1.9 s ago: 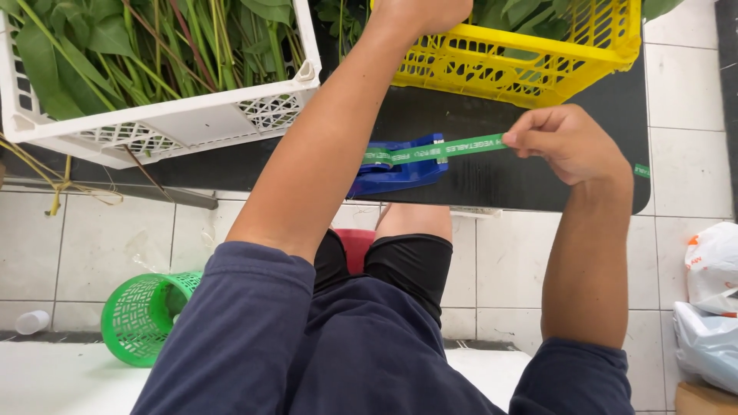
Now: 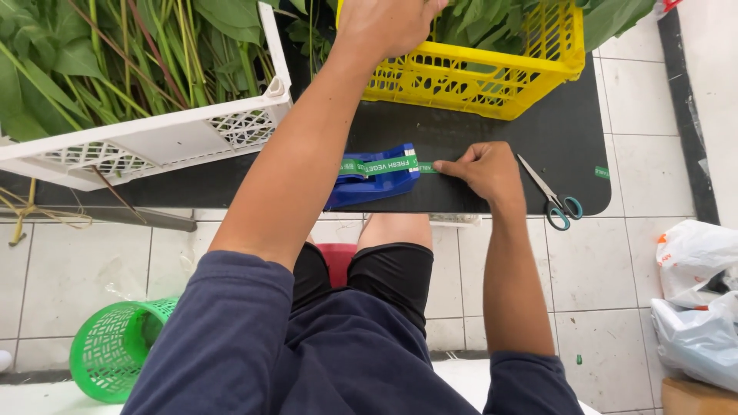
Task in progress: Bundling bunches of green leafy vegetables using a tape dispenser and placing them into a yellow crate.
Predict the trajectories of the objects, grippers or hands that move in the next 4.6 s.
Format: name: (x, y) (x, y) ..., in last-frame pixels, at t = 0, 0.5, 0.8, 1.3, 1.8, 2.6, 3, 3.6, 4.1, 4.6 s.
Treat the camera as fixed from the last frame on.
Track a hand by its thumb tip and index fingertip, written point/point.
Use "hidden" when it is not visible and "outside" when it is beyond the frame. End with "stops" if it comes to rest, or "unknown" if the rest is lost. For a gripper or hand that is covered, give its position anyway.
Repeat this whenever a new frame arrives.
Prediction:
green printed tape strip: (429, 167) (510, 46) outside outside outside outside outside outside outside outside
bunch of leafy greens: (496, 17) outside outside outside outside outside outside outside outside outside
left hand: (438, 3)/(433, 7) outside outside outside outside outside outside outside outside outside
right hand: (435, 165)/(466, 174) (507, 42)/(554, 54) outside outside outside outside outside outside outside outside

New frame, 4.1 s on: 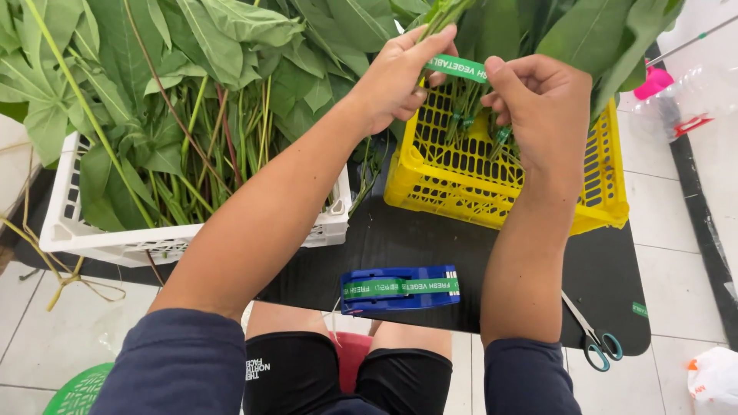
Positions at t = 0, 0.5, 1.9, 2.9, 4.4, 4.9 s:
green printed tape strip: (457, 68) (450, 69) (447, 84) (452, 66) (441, 119) (464, 128)
bunch of leafy greens: (450, 14) (443, 24) (438, 25) (405, 19) (417, 23) (459, 21)
left hand: (454, 30)/(447, 59) (446, 25)/(477, 55) (454, 48)/(491, 7) (456, 37)/(496, 38) (462, 92)/(461, 111) (474, 115)/(464, 94)
right hand: (488, 58)/(488, 80) (485, 55)/(487, 87) (426, 87)/(418, 111) (442, 75)/(424, 83) (442, 125)/(431, 128) (460, 144)/(456, 121)

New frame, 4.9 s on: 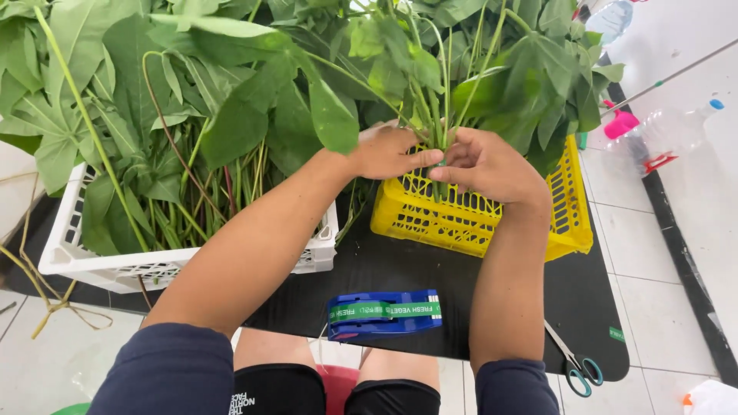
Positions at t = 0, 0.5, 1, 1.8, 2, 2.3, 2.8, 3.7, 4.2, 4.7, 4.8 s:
green printed tape strip: (439, 163) (580, 132) (677, 131) (544, 164) (512, 189) (535, 193) (510, 165) (540, 39) hidden hidden hidden
bunch of leafy greens: (432, 75) (587, 55) (714, 131) (583, 100) (537, 109) (562, 111) (533, 99) (639, 79) (515, 89) (513, 96) (509, 98)
left hand: (446, 152)/(440, 134) (434, 164)/(426, 142) (431, 165)/(424, 145) (446, 154)/(455, 107) (467, 154)/(470, 105) (451, 128)/(445, 113) (481, 163)/(495, 131) (354, 8)/(370, 5) (311, 7)/outside (313, 4)/outside (313, 13)/(330, 1)
right hand: (437, 177)/(433, 157) (562, 139)/(584, 127) (667, 117)/(694, 118) (529, 174)/(527, 131) (505, 202)/(487, 157) (527, 206)/(511, 162) (499, 174)/(487, 130) (512, 43)/(544, 19) (407, 136)/(424, 139) (419, 138)/(405, 131) (411, 126)/(407, 125)

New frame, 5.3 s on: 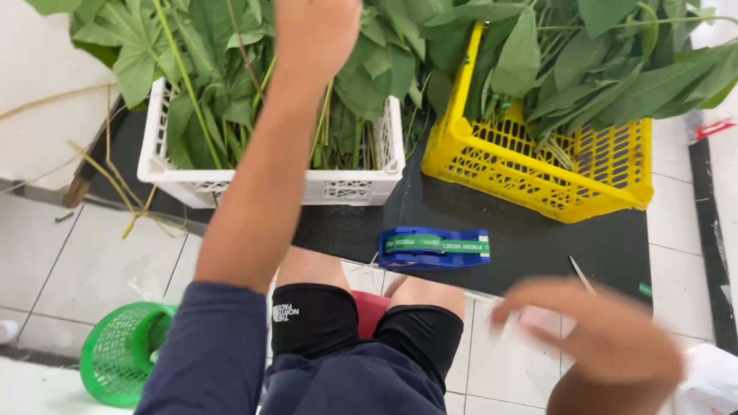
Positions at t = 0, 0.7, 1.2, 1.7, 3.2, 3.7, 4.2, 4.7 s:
bunch of long-stemmed leafy greens: hidden hidden (291, 47) (246, 37) (292, 37) (247, 43) (239, 35) (219, 28)
left hand: outside/(335, 23) (339, 124)/(309, 115) (322, 90)/(292, 100) (259, 76)/(242, 115) (301, 104)/(329, 113) (252, 95)/(276, 100) (236, 101)/(260, 105) (226, 97)/(245, 98)
right hand: (522, 323)/(495, 333) (395, 369)/(395, 349) (406, 349)/(401, 342) (385, 371)/(383, 360) (300, 97)/(299, 107) (309, 117)/(333, 120) (327, 90)/(337, 93) (294, 119)/(327, 108)

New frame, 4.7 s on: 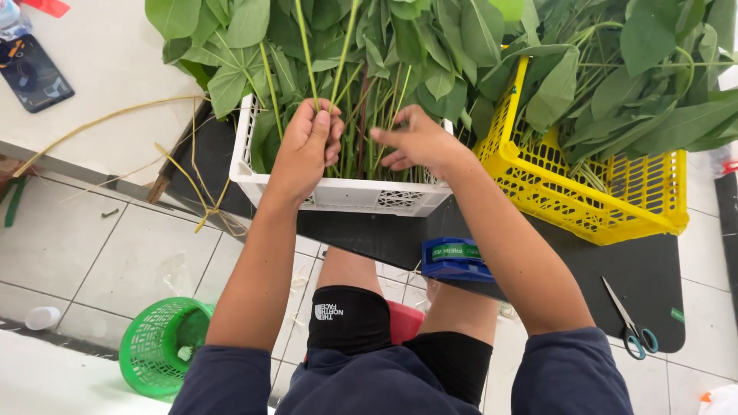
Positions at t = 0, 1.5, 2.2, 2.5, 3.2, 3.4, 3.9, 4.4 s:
bunch of long-stemmed leafy greens: (327, 55) (453, 53) (341, 13) (388, 38) (427, 73) (425, 73) (408, 69) (309, 59)
left hand: (323, 111)/(337, 112) (457, 136)/(425, 112) (382, 39)/(345, 41) (394, 80)/(407, 98) (439, 136)/(434, 107) (446, 133)/(443, 103) (415, 111)/(424, 117) (334, 95)/(331, 113)
right hand: (374, 132)/(397, 124) (551, 176)/(537, 190) (719, 162)/(687, 163) (604, 123)/(576, 120) (425, 169)/(444, 106) (429, 216)/(462, 125) (427, 222)/(450, 120) (373, 122)/(387, 134)

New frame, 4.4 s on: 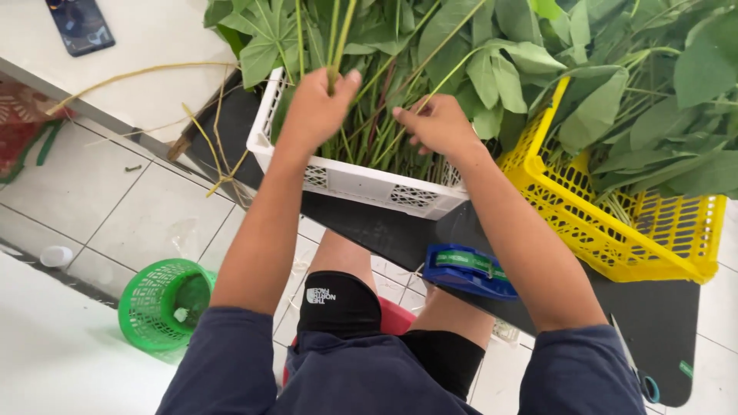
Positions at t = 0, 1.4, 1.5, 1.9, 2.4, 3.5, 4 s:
bunch of long-stemmed leafy greens: (340, 35) (393, 37) (391, 31) (345, 19) (241, 4) (735, 134) (705, 141)
left hand: (360, 75)/(353, 94) (377, 121)/(358, 129) (380, 111)/(362, 125) (346, 72)/(342, 77) (282, 61)/(303, 72) outside/(706, 159) (711, 196)/(686, 191)
right hand: (394, 109)/(407, 124) (430, 122)/(447, 135) (398, 144)/(428, 151) (456, 117)/(466, 102) (572, 43)/(603, 29) (661, 192)/(714, 167) (624, 218)/(692, 182)

